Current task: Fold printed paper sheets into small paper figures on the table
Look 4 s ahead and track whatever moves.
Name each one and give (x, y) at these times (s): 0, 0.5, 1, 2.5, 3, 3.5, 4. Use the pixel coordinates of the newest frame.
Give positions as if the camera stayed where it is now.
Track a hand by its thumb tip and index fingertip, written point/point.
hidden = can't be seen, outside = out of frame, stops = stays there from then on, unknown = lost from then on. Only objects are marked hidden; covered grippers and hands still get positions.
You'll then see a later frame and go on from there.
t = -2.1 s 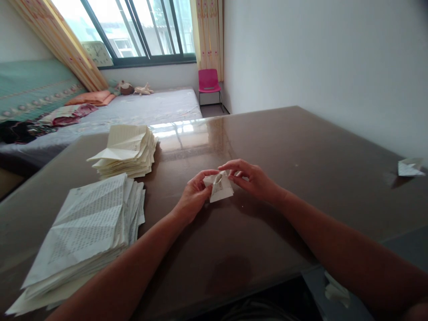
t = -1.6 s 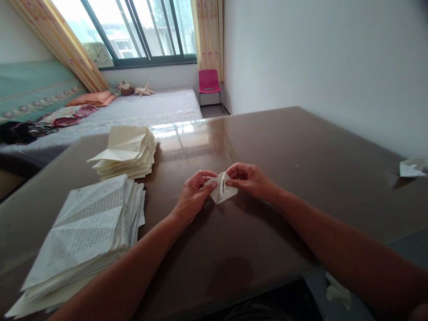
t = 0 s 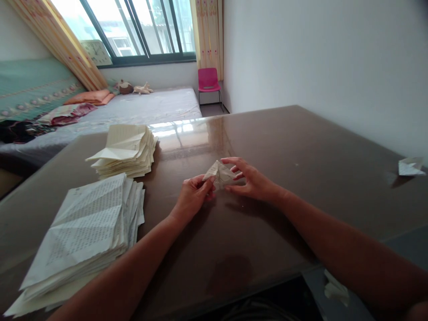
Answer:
small folded paper boat: (219, 174) (221, 180) (224, 182) (226, 186) (226, 182) (221, 177) (220, 179)
left hand: (218, 179)/(218, 187) (216, 181)/(214, 189) (222, 183)/(218, 178) (226, 187)/(224, 186) (223, 185)/(224, 182) (223, 184)/(219, 185) (221, 187)/(219, 183)
right hand: (229, 188)/(223, 161) (230, 176)/(229, 178) (229, 181)/(225, 174) (232, 183)/(228, 184) (229, 176)/(230, 173) (221, 190)/(218, 172) (225, 185)/(224, 180)

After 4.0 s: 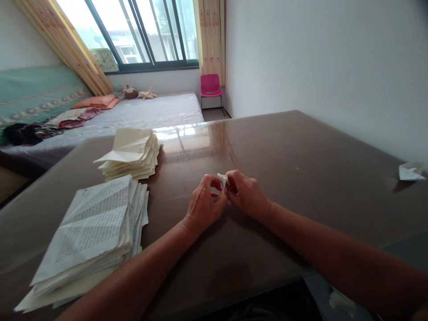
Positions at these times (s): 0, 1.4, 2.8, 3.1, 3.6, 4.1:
left hand: (223, 189)/(221, 185) (216, 191)/(222, 190) (223, 183)/(221, 186) (229, 189)/(224, 186) (228, 201)/(232, 192) (227, 207)/(234, 195)
right hand: (227, 187)/(226, 183) (225, 189)/(222, 188) (226, 188)/(228, 190) (225, 184)/(226, 186) (229, 189)/(227, 187) (237, 192)/(224, 184)

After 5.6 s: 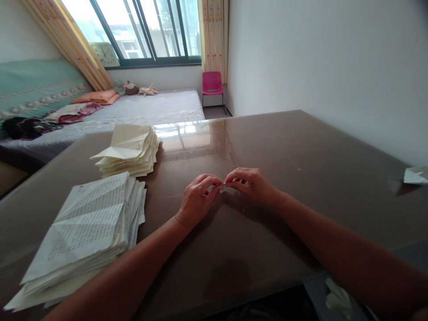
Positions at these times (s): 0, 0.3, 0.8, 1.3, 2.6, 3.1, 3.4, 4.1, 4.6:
left hand: (222, 187)/(223, 186) (220, 186)/(222, 186) (218, 185)/(221, 186) (209, 178)/(210, 178) (209, 182)/(210, 183) (218, 196)/(223, 182) (218, 191)/(220, 189) (213, 180)/(212, 174) (222, 192)/(229, 184)
right hand: (228, 185)/(227, 185) (228, 188)/(225, 184) (231, 183)/(229, 186) (236, 177)/(238, 176) (230, 191)/(230, 185) (229, 189)/(226, 188) (229, 192)/(227, 187) (228, 179)/(233, 180) (228, 179)/(234, 179)

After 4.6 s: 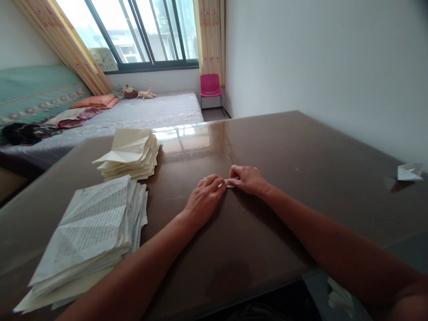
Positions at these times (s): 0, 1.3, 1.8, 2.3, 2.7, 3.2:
small folded paper boat: (227, 184) (222, 183) (222, 186) (222, 187) (223, 186) (272, 159)
left hand: (222, 192)/(229, 184) (206, 184)/(211, 179) (217, 189)/(221, 184) (218, 188)/(219, 185) (221, 190)/(220, 184) (213, 184)/(210, 176)
right hand: (228, 180)/(233, 180) (231, 187)/(228, 169) (227, 190)/(230, 187) (226, 186)/(224, 185) (224, 188)/(223, 184) (278, 162)/(279, 165)

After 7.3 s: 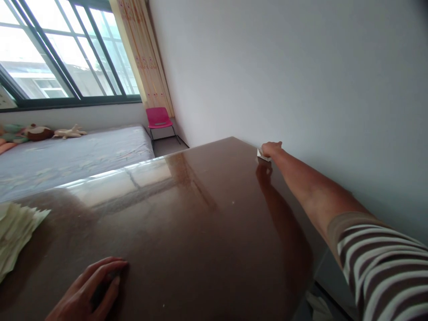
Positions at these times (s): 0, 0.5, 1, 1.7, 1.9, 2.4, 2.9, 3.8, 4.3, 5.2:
creased white printed sheet: hidden hidden outside outside outside outside outside (127, 256) (139, 270) (159, 258)

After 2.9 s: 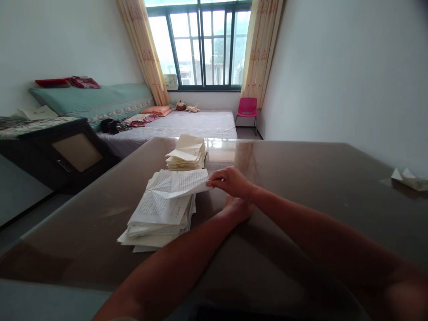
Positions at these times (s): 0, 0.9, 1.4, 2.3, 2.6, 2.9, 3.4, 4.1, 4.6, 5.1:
creased white printed sheet: (179, 184) (257, 186) (264, 196) (276, 198) (276, 198) (277, 198) (279, 200) (265, 190) (169, 195) (179, 194)
creased white printed sheet: hidden hidden hidden hidden hidden hidden (255, 176) (281, 177) (266, 184) (272, 188)
left hand: (252, 199)/(252, 199) (251, 181)/(250, 183) (250, 177)/(250, 179) (258, 186)/(256, 183) (259, 187)/(257, 184) (260, 189)/(259, 186) (262, 191)/(260, 189) (256, 183)/(253, 179) (159, 185)/(157, 176) (268, 218)/(273, 190)
right hand: (208, 184)/(209, 186) (276, 177)/(271, 183) (280, 181)/(279, 187) (282, 179)/(282, 187) (282, 179)/(282, 187) (283, 179)/(282, 187) (281, 180)/(282, 188) (284, 185)/(277, 182) (283, 193)/(273, 193) (285, 193)/(275, 194)

